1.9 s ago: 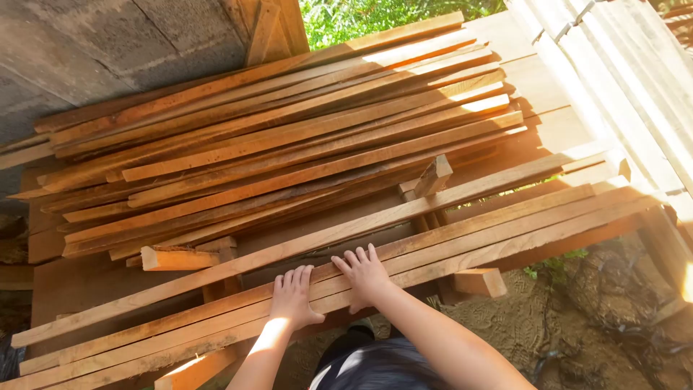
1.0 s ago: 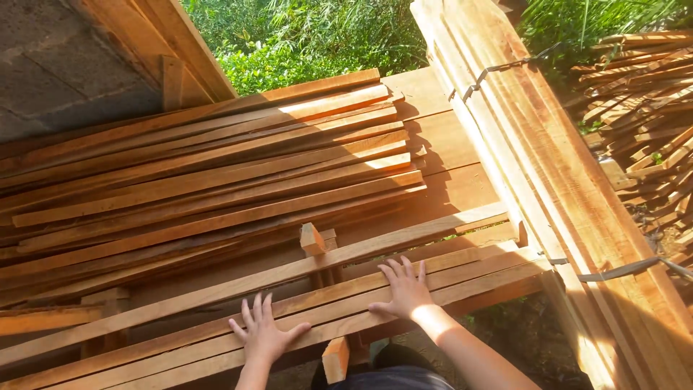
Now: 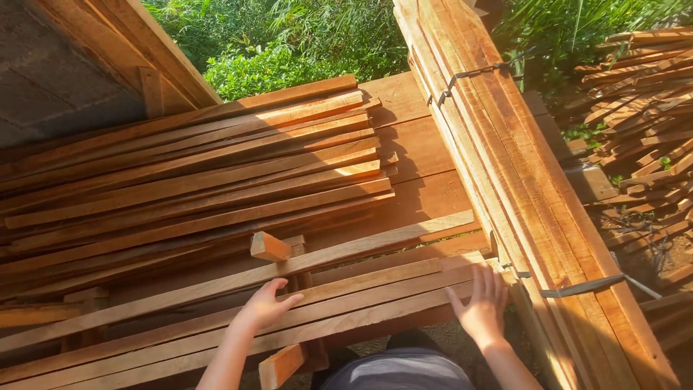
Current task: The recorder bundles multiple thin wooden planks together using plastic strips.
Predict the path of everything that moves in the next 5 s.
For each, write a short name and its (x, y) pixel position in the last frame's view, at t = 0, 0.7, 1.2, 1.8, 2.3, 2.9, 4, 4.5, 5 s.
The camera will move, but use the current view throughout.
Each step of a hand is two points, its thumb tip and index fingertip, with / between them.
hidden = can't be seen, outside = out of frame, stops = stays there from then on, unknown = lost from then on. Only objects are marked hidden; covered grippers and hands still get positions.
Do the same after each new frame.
thin pale wooden plank: (227, 337) (227, 337) (272, 319) (263, 319) (239, 319) stops
thin pale wooden plank: (254, 346) (254, 346) (254, 346) (254, 346) (259, 341) (262, 334) stops
thin reddish wooden plank: hidden hidden hidden hidden hidden hidden hidden (273, 349) (251, 350)
left hand: (299, 298)/(284, 284) (385, 321)/(374, 266) (388, 321)/(373, 268) (387, 321)/(374, 267) (387, 319)/(374, 268) (388, 326)/(375, 269) (387, 323)/(365, 268) (388, 324)/(354, 267) (380, 320)/(360, 266)
right hand: (446, 292)/(475, 267) (482, 268)/(492, 260) (477, 266)/(490, 259) (446, 277)/(449, 267) (461, 279)/(466, 277) (448, 283)/(440, 280) (429, 268)/(429, 274) (463, 291)/(435, 298) (434, 294)/(401, 285)

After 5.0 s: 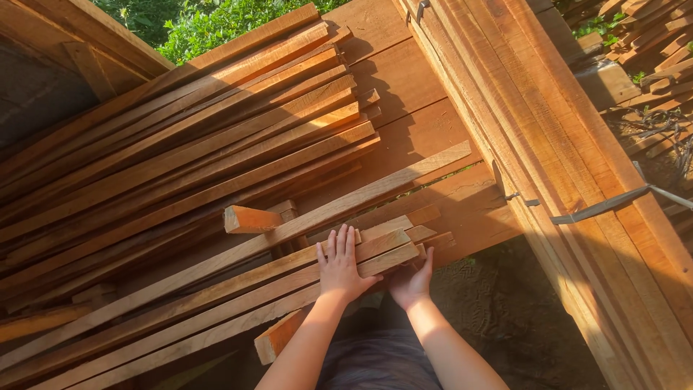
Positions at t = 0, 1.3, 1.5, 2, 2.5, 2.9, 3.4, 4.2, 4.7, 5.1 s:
thin pale wooden plank: (222, 331) (222, 331) (222, 331) (266, 310) stops
thin reddish wooden plank: (254, 330) (292, 312) (301, 310) hidden hidden hidden hidden hidden hidden (300, 301)
left hand: (382, 279)/(352, 228) (399, 265)/(379, 219) (402, 269)/(377, 222) (398, 271)/(375, 228) (397, 267)/(373, 233) (398, 266)/(373, 229) (397, 265)/(372, 229) stops
right hand: (436, 243)/(402, 238) (469, 218)/(445, 226) (477, 232)/(493, 227) (450, 234)/(435, 226) (443, 203)/(440, 202) (419, 214)/(422, 212) (427, 214)/(426, 215) (423, 216)/(423, 222) (425, 214)/(424, 220) (481, 219)/(471, 222)

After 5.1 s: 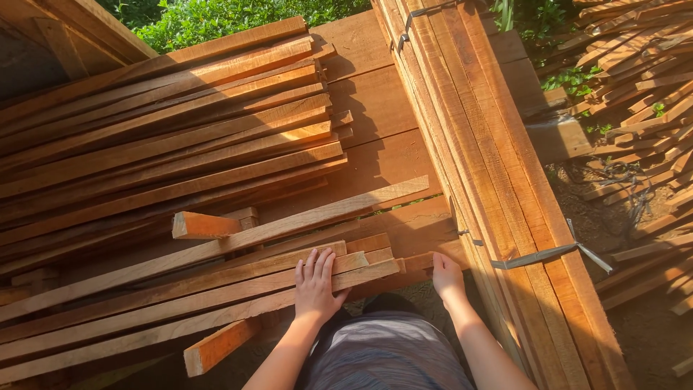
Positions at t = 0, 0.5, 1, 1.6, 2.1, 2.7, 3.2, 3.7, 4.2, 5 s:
thin orange-brown wooden plank: (179, 289) (179, 289) (179, 289) (179, 289) (179, 289) (179, 289) (179, 289) (179, 289) (183, 294) (199, 289)
thin pale wooden plank: (189, 304) (189, 304) (189, 304) (189, 304) (189, 304) (189, 304) (189, 304) (190, 308) (196, 307) (212, 316)
thin reddish wooden plank: (244, 321) (242, 324) (228, 327) (225, 327) hidden hidden hidden hidden hidden hidden
left hand: (348, 288)/(330, 253) (344, 289)/(330, 256) (341, 289)/(331, 257) (343, 290)/(330, 255) (348, 290)/(331, 256) (355, 290)/(350, 275) (362, 281)/(354, 266) (348, 271)/(343, 258) (358, 271)/(355, 255) (357, 257)/(358, 249)
right hand: (437, 256)/(429, 256) (424, 273)/(412, 256) (404, 286)/(392, 263) (390, 268)/(400, 255) (373, 284)/(396, 255) (400, 257)/(393, 256) (394, 254)/(390, 248) (378, 256)/(380, 255) (396, 231)/(392, 232) (392, 232)/(390, 240)

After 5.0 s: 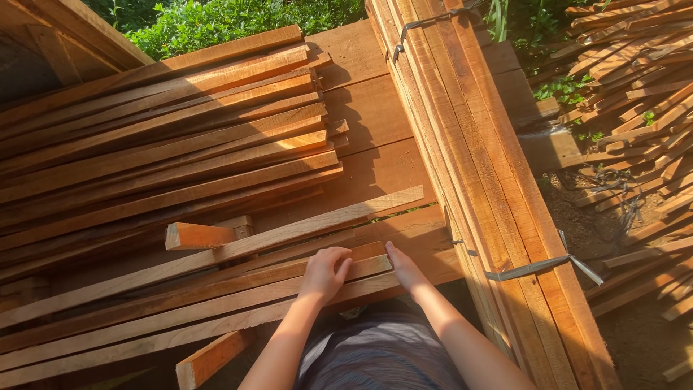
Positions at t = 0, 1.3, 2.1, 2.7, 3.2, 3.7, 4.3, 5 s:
thin orange-brown wooden plank: (189, 294) (159, 299) (133, 305) (94, 321) (114, 346) stops
thin tan wooden plank: hidden hidden (86, 303) (86, 303) (86, 303) (126, 304) (117, 305) (125, 305)
left hand: (351, 263)/(352, 255) (155, 301)/(154, 286) (139, 313)/(137, 302) (105, 328)/(103, 313) (116, 355)/(112, 339) (137, 308)/(139, 300) (122, 312)/(127, 301) (123, 304)/(128, 302)
right hand: (386, 239)/(384, 246) (209, 286)/(219, 271) (147, 306)/(174, 286) (115, 320)/(114, 303) (125, 352)/(144, 334) (158, 301)/(184, 286) (166, 302)/(184, 287) (158, 301)/(169, 293)

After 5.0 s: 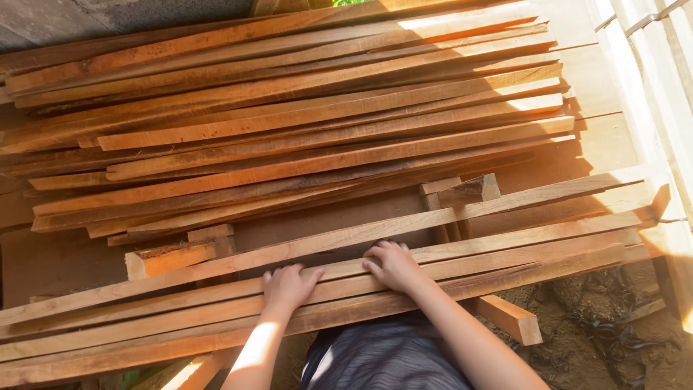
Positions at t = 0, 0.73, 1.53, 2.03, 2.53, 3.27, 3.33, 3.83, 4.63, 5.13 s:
thin orange-brown wooden plank: (341, 312) (341, 312) (341, 312) (341, 312) (331, 299) (330, 281) (329, 282) (329, 274) (334, 274) (337, 276)
thin tan wooden plank: (341, 269) (332, 269) (326, 278) (326, 279) (330, 279) hidden hidden hidden hidden hidden
left hand: (323, 270)/(307, 268) (304, 272)/(290, 272) (296, 285)/(285, 281) (294, 286)/(290, 278) (301, 274)/(291, 282) (308, 295)/(291, 284) (307, 291)/(292, 285) (302, 293)/(292, 285) (303, 297)/(295, 277) (309, 303)/(293, 278)
right hand: (365, 266)/(367, 259) (354, 263)/(355, 256) (352, 270)/(353, 266) (352, 280)/(349, 265) (359, 312)/(355, 292) (356, 288)/(355, 268) (355, 289)/(353, 266) (351, 275)/(356, 263) (363, 279)/(367, 259) (362, 276)/(367, 261)

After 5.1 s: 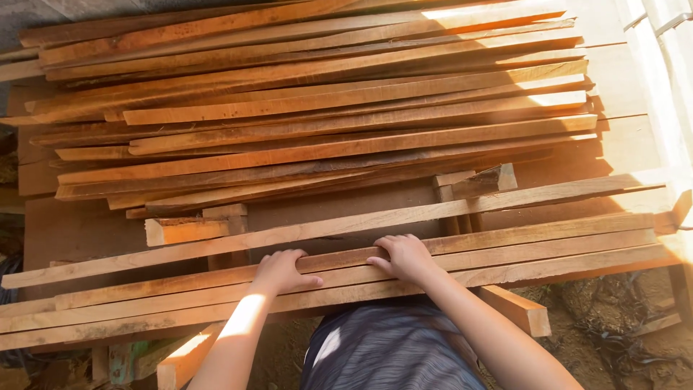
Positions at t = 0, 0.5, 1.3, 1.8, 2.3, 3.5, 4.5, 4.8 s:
left hand: (319, 282)/(304, 258) (318, 282)/(307, 258) (321, 281)/(306, 255) (320, 280)/(307, 253) (321, 285)/(307, 255) (326, 303)/(312, 251) (313, 305)/(304, 250) (350, 297)/(314, 251)
right hand: (372, 260)/(377, 246) (368, 266)/(376, 250) (360, 261)/(364, 247) (360, 262)/(367, 248) (352, 265)/(355, 248) (340, 267)/(373, 256) (380, 303)/(378, 246) (437, 280)/(429, 242)

